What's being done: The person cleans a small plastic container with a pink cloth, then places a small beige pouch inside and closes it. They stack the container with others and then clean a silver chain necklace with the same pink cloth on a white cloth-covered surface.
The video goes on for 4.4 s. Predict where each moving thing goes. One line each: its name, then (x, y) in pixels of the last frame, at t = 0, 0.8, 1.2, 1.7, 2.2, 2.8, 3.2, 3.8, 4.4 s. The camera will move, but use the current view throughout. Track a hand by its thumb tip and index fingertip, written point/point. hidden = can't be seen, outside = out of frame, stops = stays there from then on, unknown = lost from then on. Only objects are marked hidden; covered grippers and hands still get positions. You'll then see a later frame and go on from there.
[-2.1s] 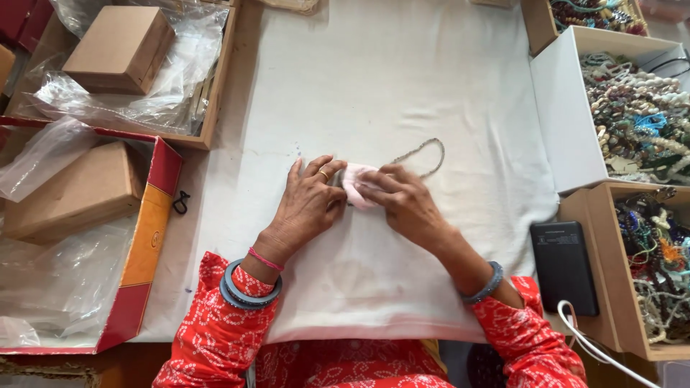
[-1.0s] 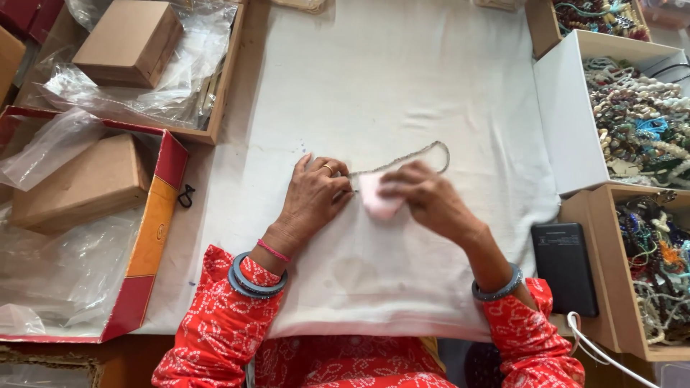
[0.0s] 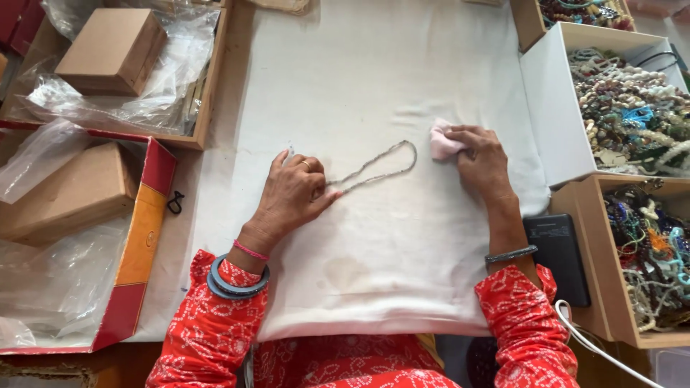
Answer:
pink cloth: (443, 141) (367, 172) (378, 164) (423, 140) (421, 138) (427, 135) (439, 119) (411, 129) (382, 153)
silver chain necklace: (370, 171) (394, 146) (360, 175) (369, 168) (372, 168) (463, 63) (384, 139) (380, 150) (373, 171)
left hand: (338, 194)/(321, 196) (354, 181)/(351, 171) (355, 181)/(350, 173) (352, 168)/(344, 164) (356, 160)/(358, 156) (428, 78)/(449, 60) (350, 186)/(353, 170) (353, 195)/(353, 193) (349, 198)/(353, 194)
right hand: (464, 150)/(448, 133) (382, 173)/(365, 166) (391, 160)/(378, 156) (440, 144)/(423, 130) (439, 143)/(422, 131) (444, 141)/(429, 126) (445, 125)/(443, 114) (427, 142)/(417, 122) (399, 155)/(392, 139)

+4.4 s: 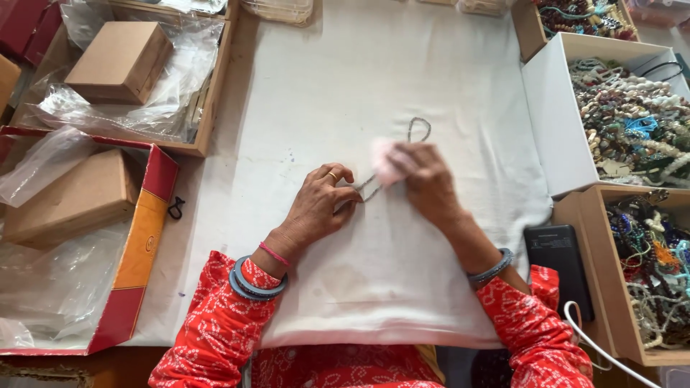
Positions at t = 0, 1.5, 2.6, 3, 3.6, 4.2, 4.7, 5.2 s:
pink cloth: (387, 162) (422, 149) (412, 161) (426, 152) (425, 152) (429, 152) (431, 144) (420, 156)
silver chain necklace: (377, 179) (385, 170) (384, 186) (389, 184) (394, 182) (444, 113) (384, 178) (384, 180)
left hand: (353, 205)/(357, 202) (367, 185)/(362, 179) (367, 200)/(366, 189) (367, 200)/(363, 193) (382, 191)/(380, 180) (430, 93)/(426, 85) (359, 219)/(360, 208) (362, 218)/(361, 213)
right hand: (404, 164)/(397, 148) (437, 156)/(420, 141) (421, 164)/(414, 148) (425, 159)/(422, 144) (440, 154)/(427, 143) (446, 153)/(429, 140) (444, 148)/(438, 131) (434, 161)/(421, 149)

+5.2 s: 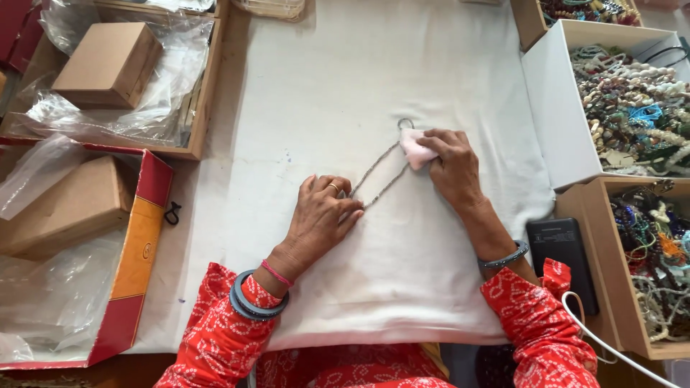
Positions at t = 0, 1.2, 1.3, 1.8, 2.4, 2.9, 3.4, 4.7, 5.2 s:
pink cloth: (417, 149) (395, 161) (366, 184) (381, 177) (431, 137) (433, 137) (430, 137) (400, 152) (389, 189)
silver chain necklace: (382, 175) (382, 190) (409, 161) (375, 201) (388, 183) (406, 207) (388, 175) (385, 198) (384, 204)
left hand: (360, 214)/(359, 209) (356, 214)/(357, 211) (356, 215)/(356, 213) (357, 214)/(357, 211) (358, 208)/(356, 206) (407, 189)/(399, 185) (394, 215)/(399, 184) (373, 232)/(342, 174) (374, 232)/(344, 175)
right hand: (432, 154)/(418, 142) (420, 167)/(405, 160) (394, 186)/(377, 184) (406, 165)/(395, 167) (454, 147)/(438, 133) (454, 146)/(439, 135) (451, 147)/(437, 135) (411, 161)/(398, 155) (400, 188)/(392, 198)

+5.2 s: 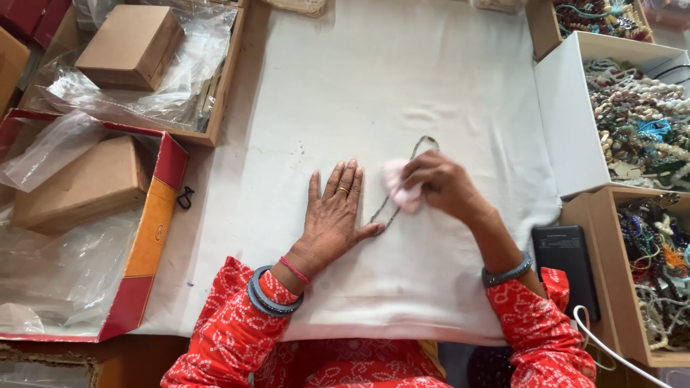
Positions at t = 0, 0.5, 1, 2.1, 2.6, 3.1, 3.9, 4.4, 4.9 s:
pink cloth: (401, 185) (394, 182) (375, 197) (409, 173) (426, 158) (422, 158) (418, 163) (421, 160) (385, 187)
silver chain necklace: (395, 199) (390, 209) (420, 167) (400, 202) (408, 194) (409, 196) (407, 197) (409, 195) (395, 212)
right hand: (412, 185)/(403, 194) (413, 183)/(400, 189) (398, 188)/(385, 199) (436, 165)/(419, 165) (442, 158)/(431, 158) (440, 164)/(427, 162) (445, 161)/(429, 161) (436, 163)/(427, 164) (403, 182)/(396, 191)

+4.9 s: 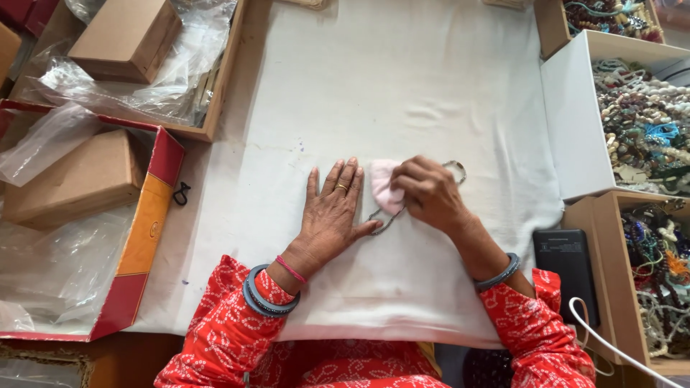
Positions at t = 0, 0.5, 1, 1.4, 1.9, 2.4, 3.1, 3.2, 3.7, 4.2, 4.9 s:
pink cloth: (386, 186) (387, 184) (391, 182) (423, 158) (405, 173) (386, 187) (383, 191) (406, 171) (386, 209) (403, 194) (395, 205)
silver chain necklace: (396, 212) (395, 212) (396, 209) (410, 196) (401, 204) (395, 213) (387, 219) (400, 204) (437, 183) (381, 207) (405, 180)
left hand: (381, 226)/(358, 168) (381, 225)/(358, 168) (382, 225)/(358, 170) (381, 225)/(358, 169) (381, 225)/(358, 169) (381, 225)/(358, 170) (381, 226)/(358, 170) (381, 225)/(359, 169) (375, 221)/(356, 166) (366, 205)/(349, 162) (355, 195)/(348, 160)
right hand: (404, 182)/(396, 190) (409, 184)/(401, 187) (415, 176)/(405, 180) (437, 162)/(429, 164) (421, 172)/(412, 178) (402, 182)/(395, 190) (391, 189)/(391, 198) (420, 171)/(415, 173) (409, 206)/(396, 210) (404, 198)/(412, 197) (411, 201)/(408, 207)

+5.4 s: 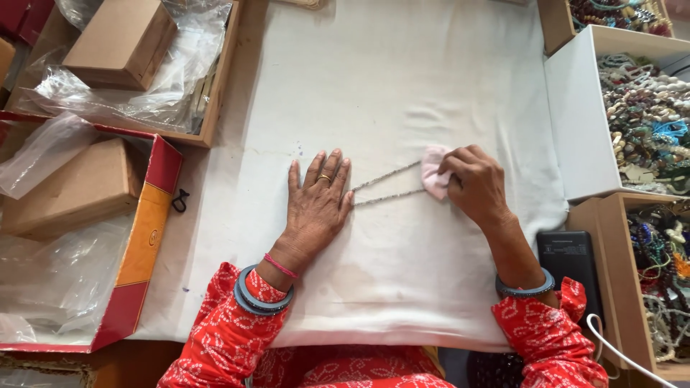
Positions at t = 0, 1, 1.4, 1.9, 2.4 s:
pink cloth: (436, 171) (385, 182) (486, 140) (482, 138) (479, 140)
silver chain necklace: (397, 184) (406, 168) (397, 179) (428, 171) (415, 181)
left hand: (350, 194)/(346, 161) (347, 196)/(349, 162) (347, 198)/(351, 163) (429, 166)/(435, 145) (481, 107)/(483, 101)
right hand: (460, 172)/(445, 173) (405, 189)/(389, 183) (509, 151)/(495, 136) (501, 153)/(490, 137) (500, 152)/(488, 138)

